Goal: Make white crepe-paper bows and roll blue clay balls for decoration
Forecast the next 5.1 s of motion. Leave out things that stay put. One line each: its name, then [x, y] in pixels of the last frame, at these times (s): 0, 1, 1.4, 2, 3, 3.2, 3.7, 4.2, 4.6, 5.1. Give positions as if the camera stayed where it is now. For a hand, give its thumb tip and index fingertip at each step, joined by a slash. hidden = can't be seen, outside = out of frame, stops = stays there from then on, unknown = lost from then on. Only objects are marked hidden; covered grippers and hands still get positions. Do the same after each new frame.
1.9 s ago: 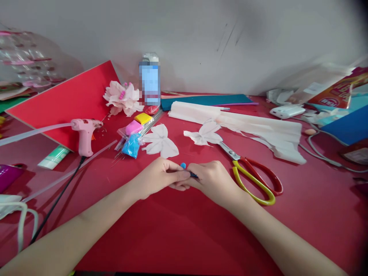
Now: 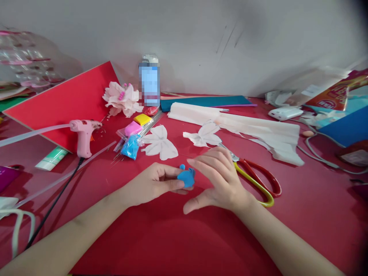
blue clay lump: [186, 179] [197, 155] [198, 152] [184, 173] [191, 166] [187, 173] [205, 148] [192, 168] [186, 175] [193, 171]
left hand: [189, 185]/[195, 183] [185, 179]/[194, 167] [179, 173]/[191, 166] [177, 180]/[183, 149] [169, 181]/[172, 140] [166, 179]/[172, 141] [170, 184]/[184, 150] [162, 176]/[190, 169] [157, 163]/[189, 160] [159, 155]/[189, 158]
right hand: [185, 207]/[187, 170] [195, 159]/[193, 150] [198, 155]/[200, 146] [196, 175]/[183, 169] [191, 170]/[184, 157] [194, 174]/[185, 163] [206, 152]/[202, 141] [194, 168]/[183, 158] [196, 175]/[179, 182] [197, 168]/[188, 158]

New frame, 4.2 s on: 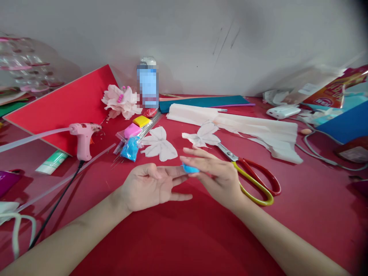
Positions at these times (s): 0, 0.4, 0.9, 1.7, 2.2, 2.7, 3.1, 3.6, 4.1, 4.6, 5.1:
blue clay lump: [190, 169] [185, 176] [191, 171] [215, 151] [181, 183] [197, 175] [201, 165] [208, 142] [203, 148] [193, 155] [183, 172]
left hand: [161, 177]/[189, 170] [156, 164]/[187, 160] [157, 157]/[187, 159] [166, 181]/[203, 177] [177, 207]/[200, 172] [174, 205]/[194, 168] [171, 192]/[177, 146] [157, 182]/[177, 142] [139, 149]/[157, 133] [180, 175]/[179, 141] [183, 182]/[188, 155]
right hand: [193, 169]/[181, 159] [194, 176]/[178, 183] [195, 168]/[186, 159] [220, 150]/[209, 146] [188, 181]/[174, 178] [196, 171]/[193, 162] [196, 167]/[191, 156] [213, 137]/[203, 137] [203, 147]/[199, 144] [195, 154]/[188, 150] [180, 176]/[181, 159]

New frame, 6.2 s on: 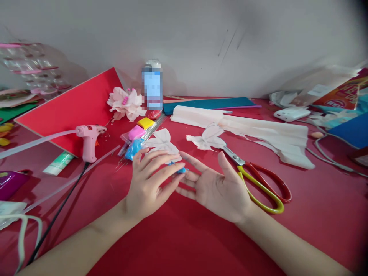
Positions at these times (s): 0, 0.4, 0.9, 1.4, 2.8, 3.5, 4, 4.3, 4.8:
blue clay lump: [181, 169] [173, 162] [169, 160] [165, 158] hidden [166, 158] [175, 160] [180, 161] [189, 163]
left hand: [177, 173]/[184, 166] [170, 164]/[178, 152] [172, 164]/[177, 151] [162, 148]/[168, 151] [179, 175]/[189, 165] [163, 151]/[173, 158] [177, 173]/[195, 161] [178, 179]/[196, 164] [180, 179]/[193, 157]
right hand: [215, 149]/[182, 153] [217, 148]/[182, 150] [215, 148]/[181, 150] [215, 148]/[181, 151] [211, 152]/[180, 153] [213, 152]/[173, 157] [215, 153]/[177, 169] [215, 152]/[179, 164] [215, 151]/[180, 156]

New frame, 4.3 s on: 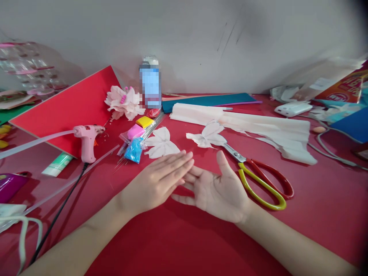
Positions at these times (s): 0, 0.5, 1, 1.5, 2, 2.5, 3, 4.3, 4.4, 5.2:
blue clay lump: [180, 159] [189, 161] [181, 157] [153, 150] [178, 157] [185, 171] [188, 176] [179, 163] [184, 172] [189, 177]
left hand: [178, 177]/[196, 162] [180, 178]/[193, 155] [173, 165]/[190, 150] [159, 152]/[158, 148] [180, 162]/[183, 141] [172, 182]/[196, 153] [178, 196]/[203, 161] [186, 171]/[191, 162] [186, 176]/[194, 161] [192, 178]/[200, 169]
right hand: [216, 149]/[179, 162] [215, 148]/[179, 155] [216, 148]/[180, 159] [221, 146]/[180, 161] [212, 154]/[180, 215] [182, 169]/[174, 185] [185, 176]/[187, 154] [194, 173]/[205, 153] [200, 173]/[215, 165] [191, 177]/[208, 159]

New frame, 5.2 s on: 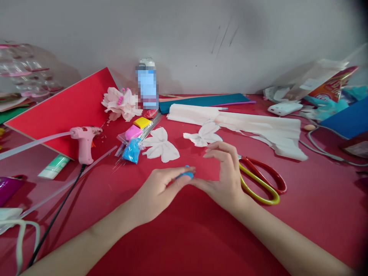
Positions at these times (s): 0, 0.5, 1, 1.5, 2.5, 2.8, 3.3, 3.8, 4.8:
blue clay lump: [186, 176] [180, 172] [196, 191] [167, 161] [204, 184] [213, 160] [206, 173] [200, 187] [187, 195]
left hand: [189, 175]/[196, 167] [174, 179]/[188, 153] [186, 195]/[209, 176] [160, 161]/[173, 149] [191, 203]/[204, 173] [154, 148]/[160, 137] [162, 155]/[164, 148] [165, 157]/[168, 153] [176, 171]/[184, 160]
right hand: [188, 175]/[203, 157] [253, 156]/[170, 167] [195, 186]/[135, 224] [183, 179]/[140, 207] [198, 172]/[181, 164] [212, 163]/[202, 157] [209, 192]/[192, 185] [213, 208]/[194, 189] [201, 218]/[179, 197]

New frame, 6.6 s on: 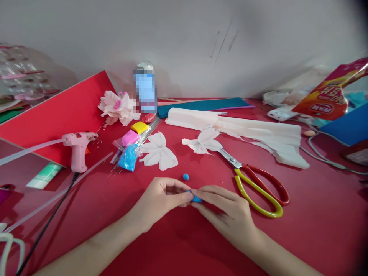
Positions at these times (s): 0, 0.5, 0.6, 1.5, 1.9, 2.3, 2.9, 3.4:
blue clay lump: [196, 199] [193, 189] [192, 191] [191, 192] [194, 196] [194, 196] [195, 202] hidden
small blue clay piece: hidden hidden hidden hidden [183, 180] [157, 171] hidden hidden
left hand: [194, 194]/[194, 193] [189, 190]/[193, 180] [191, 194]/[195, 185] [182, 183]/[182, 177] [181, 178]/[186, 174] [163, 175]/[164, 169] [160, 166]/[160, 169] [160, 162]/[159, 165]
right hand: [197, 203]/[191, 194] [199, 197]/[195, 190] [199, 197]/[195, 192] [198, 198]/[193, 195] [198, 199]/[193, 196] [204, 199]/[191, 195] [208, 206]/[191, 200] [211, 235]/[193, 203]

